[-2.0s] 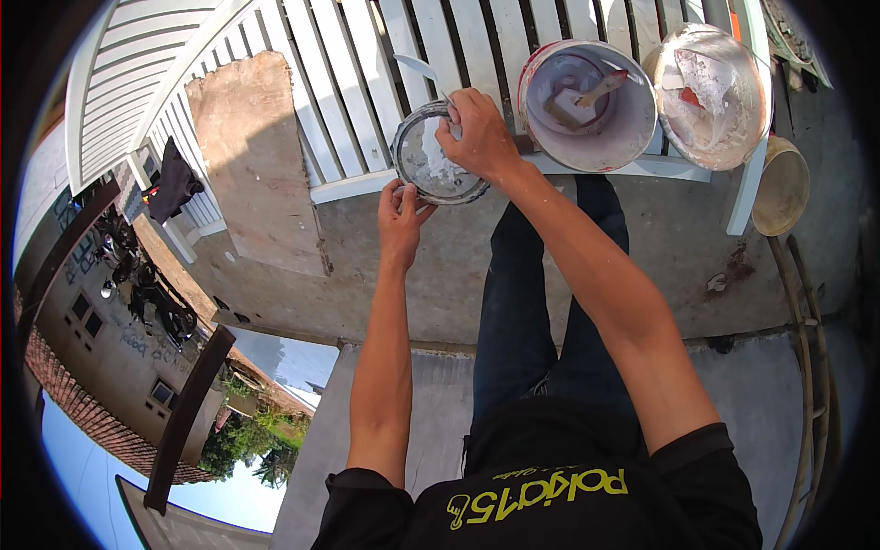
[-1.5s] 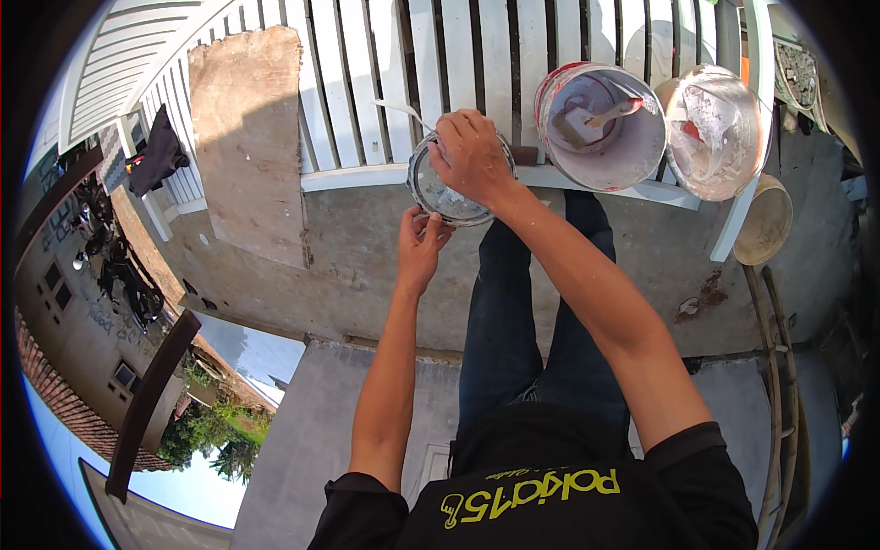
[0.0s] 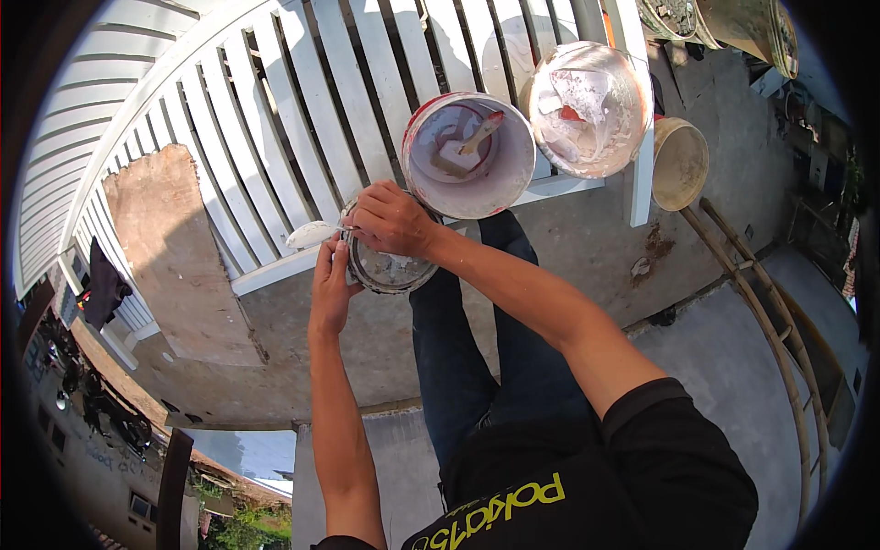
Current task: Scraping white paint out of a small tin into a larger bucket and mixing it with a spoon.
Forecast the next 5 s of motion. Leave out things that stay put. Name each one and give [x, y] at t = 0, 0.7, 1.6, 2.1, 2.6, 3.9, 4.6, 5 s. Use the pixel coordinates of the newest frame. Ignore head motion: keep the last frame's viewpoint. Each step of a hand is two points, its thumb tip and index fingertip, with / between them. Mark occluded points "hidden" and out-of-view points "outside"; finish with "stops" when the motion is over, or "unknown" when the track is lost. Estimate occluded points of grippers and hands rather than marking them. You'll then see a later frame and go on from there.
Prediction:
small blue and white paint tin: [392, 245] [389, 245] [395, 255] [398, 254] [396, 251] [393, 248] [380, 254] [366, 254]
white plastic spoon: [330, 230] [410, 165] [443, 200] [412, 214] [405, 219] [409, 199] [335, 248] [324, 273]
left hand: [340, 243]/[353, 248] [366, 252]/[372, 255] [406, 286]/[399, 280] [399, 278]/[400, 272] [399, 264]/[393, 261] [426, 283]/[413, 243] [356, 256]/[354, 234] [334, 266]/[329, 248]
right hand: [354, 227]/[357, 222] [401, 212]/[423, 218] [416, 251]/[443, 247] [410, 285]/[432, 257] [418, 292]/[422, 249] [417, 275]/[432, 240] [352, 245]/[352, 237] [340, 258]/[332, 258]

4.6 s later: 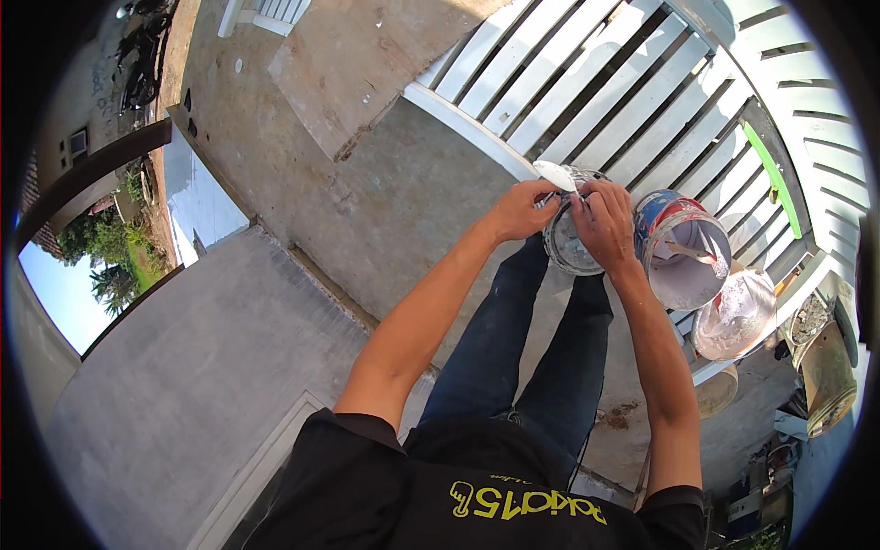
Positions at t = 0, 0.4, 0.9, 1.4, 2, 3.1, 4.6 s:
small blue and white paint tin: [580, 228] [568, 214] [571, 211] [571, 212] [572, 203] [567, 226] [569, 223]
white plastic spoon: [567, 186] [527, 182] [518, 188] [499, 167] [591, 135] [630, 205] [627, 184]
left hand: [560, 205]/[572, 191] [532, 187]/[541, 172] [539, 197]/[538, 176] [530, 199]/[534, 201] [538, 190]/[544, 173] [566, 190]/[569, 177] [571, 204]/[571, 193]
right hand: [577, 200]/[589, 199] [551, 191]/[553, 185] [546, 191]/[546, 184] [523, 177]/[535, 177] [587, 167]/[600, 169] [605, 230]/[613, 244] [605, 211]/[620, 226]

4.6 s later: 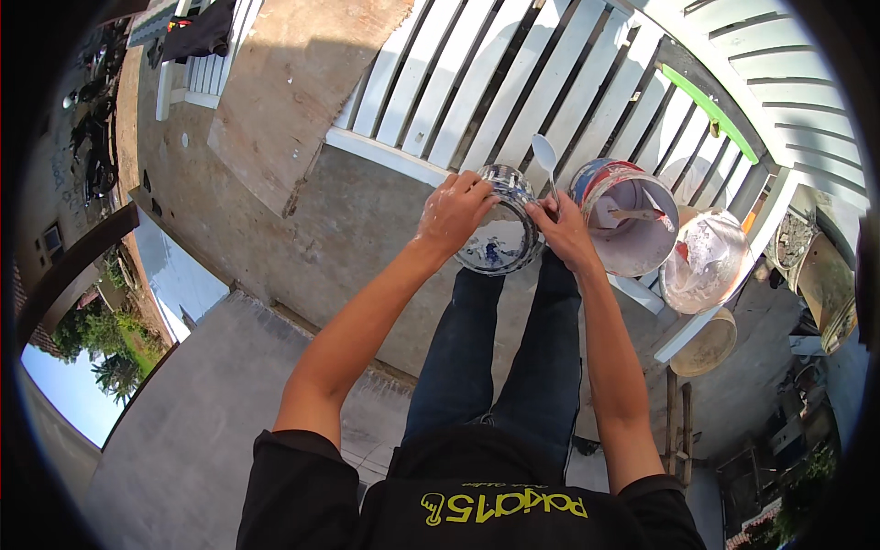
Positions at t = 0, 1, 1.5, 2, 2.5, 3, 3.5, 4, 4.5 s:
small blue and white paint tin: [498, 223] [503, 202] [500, 206] [495, 209] [494, 216] [495, 217] [491, 221] [510, 222] [504, 222]
white plastic spoon: [549, 168] [560, 207] [551, 211] [554, 210] [552, 225] [549, 226] stops
left hand: [493, 205]/[491, 194] [521, 247]/[493, 177] [503, 251]/[487, 180] [490, 256]/[481, 186] [516, 242]/[492, 242] [511, 243]/[487, 240] [497, 242]/[450, 186] [512, 249]/[474, 170] [497, 246]/[464, 167]
right hand: [532, 201]/[552, 210] [533, 233]/[544, 250] [521, 234]/[533, 249] [516, 231]/[530, 246] [517, 243]/[533, 260] [515, 244]/[529, 264] [509, 244]/[516, 256] [513, 254]/[516, 263] [500, 254]/[519, 266]

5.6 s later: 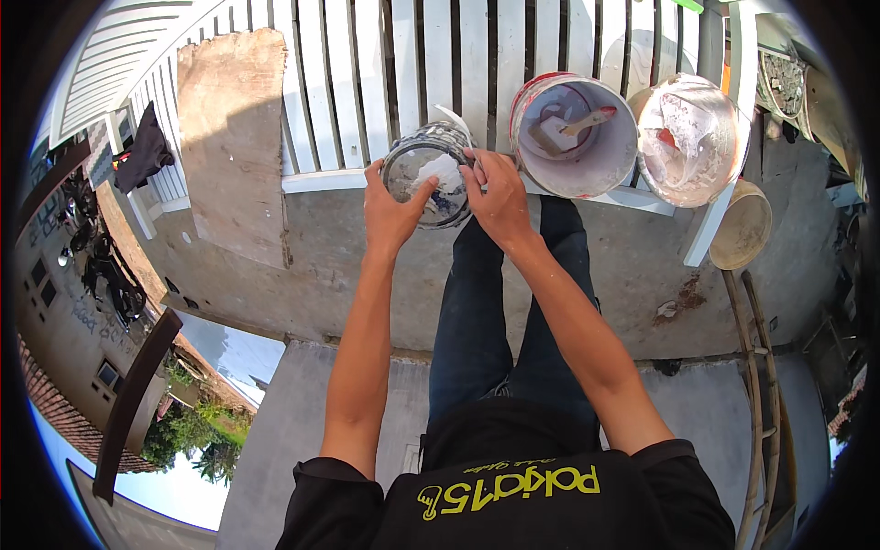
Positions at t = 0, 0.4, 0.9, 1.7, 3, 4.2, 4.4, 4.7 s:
small blue and white paint tin: [430, 173] [435, 164] [438, 167] [440, 171] [457, 163] [452, 163] stops
white plastic spoon: [465, 132] [473, 111] [484, 138] [498, 180] [484, 223] stops
left hand: [435, 181]/[377, 160] [450, 183]/[438, 121] [455, 205]/[453, 144] [452, 211]/[449, 150] [441, 211]/[428, 114] [427, 219]/[428, 116] [426, 217]/[428, 114] [431, 221]/[433, 121]
right hand: [470, 171]/[475, 160] [467, 158]/[483, 165] [473, 180]/[490, 187] [512, 201]/[514, 220] [499, 240]/[490, 229] [491, 238]/[479, 230] [488, 242]/[476, 240] [494, 251]/[492, 244]

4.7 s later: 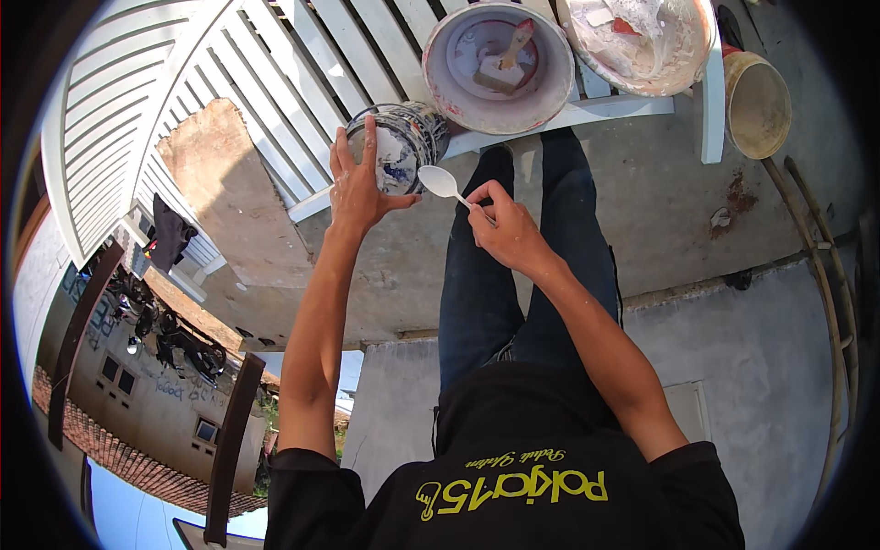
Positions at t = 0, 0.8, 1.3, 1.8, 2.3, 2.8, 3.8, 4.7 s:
white plastic spoon: [454, 192] [414, 167] [421, 169] [482, 74] [500, 91] [502, 107] hidden [588, 146]
red and blue plastic paint bucket: [498, 69] [498, 69] [498, 69] [495, 70] [515, 88] [523, 107] [648, 286] [685, 321]
left hand: [413, 204]/[368, 115] [404, 231]/[384, 220] [398, 234]/[398, 228] [489, 123]/[451, 112] [508, 145]/[465, 127] [500, 165]/[453, 143] [554, 275]/[504, 238] [609, 297]/[561, 224]
right hand: [474, 213]/[475, 205] [422, 193]/[460, 174] [464, 185]/[466, 186] [504, 79]/[508, 77] [513, 104]/[514, 100] [532, 126]/[531, 115] [603, 144]/[591, 125] [643, 151]/[620, 131]

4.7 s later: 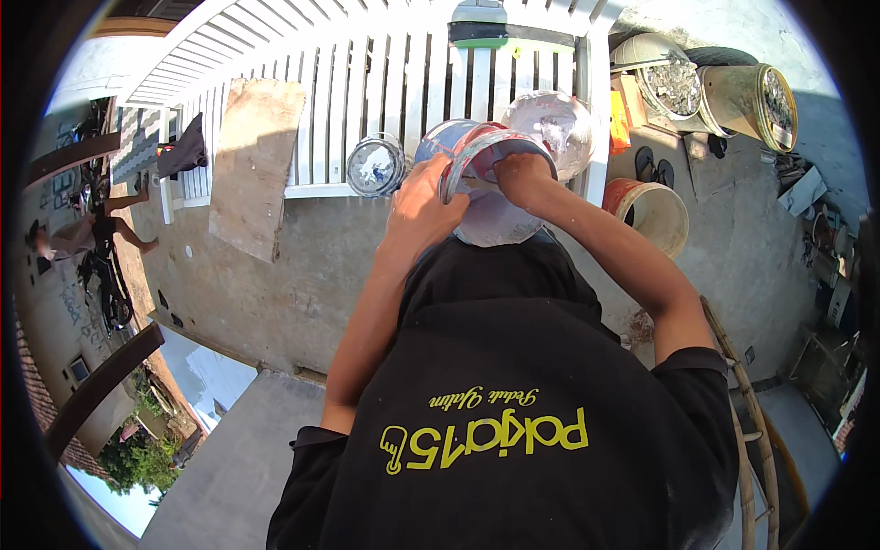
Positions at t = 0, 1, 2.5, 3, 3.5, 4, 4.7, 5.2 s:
left hand: [460, 193]/[448, 161] [460, 199]/[450, 168] [448, 198]/[449, 174] [448, 195]/[447, 175] [445, 193]/[441, 179] [441, 190]/[436, 180] [450, 188]/[446, 177] [456, 187]/[458, 156]
right hand: [512, 186]/[505, 178] [507, 173]/[507, 163] [507, 178]/[506, 170] [482, 202]/[476, 196] [497, 190]/[490, 184] [497, 184]/[495, 181] [497, 190]/[494, 186] [502, 163]/[506, 162]

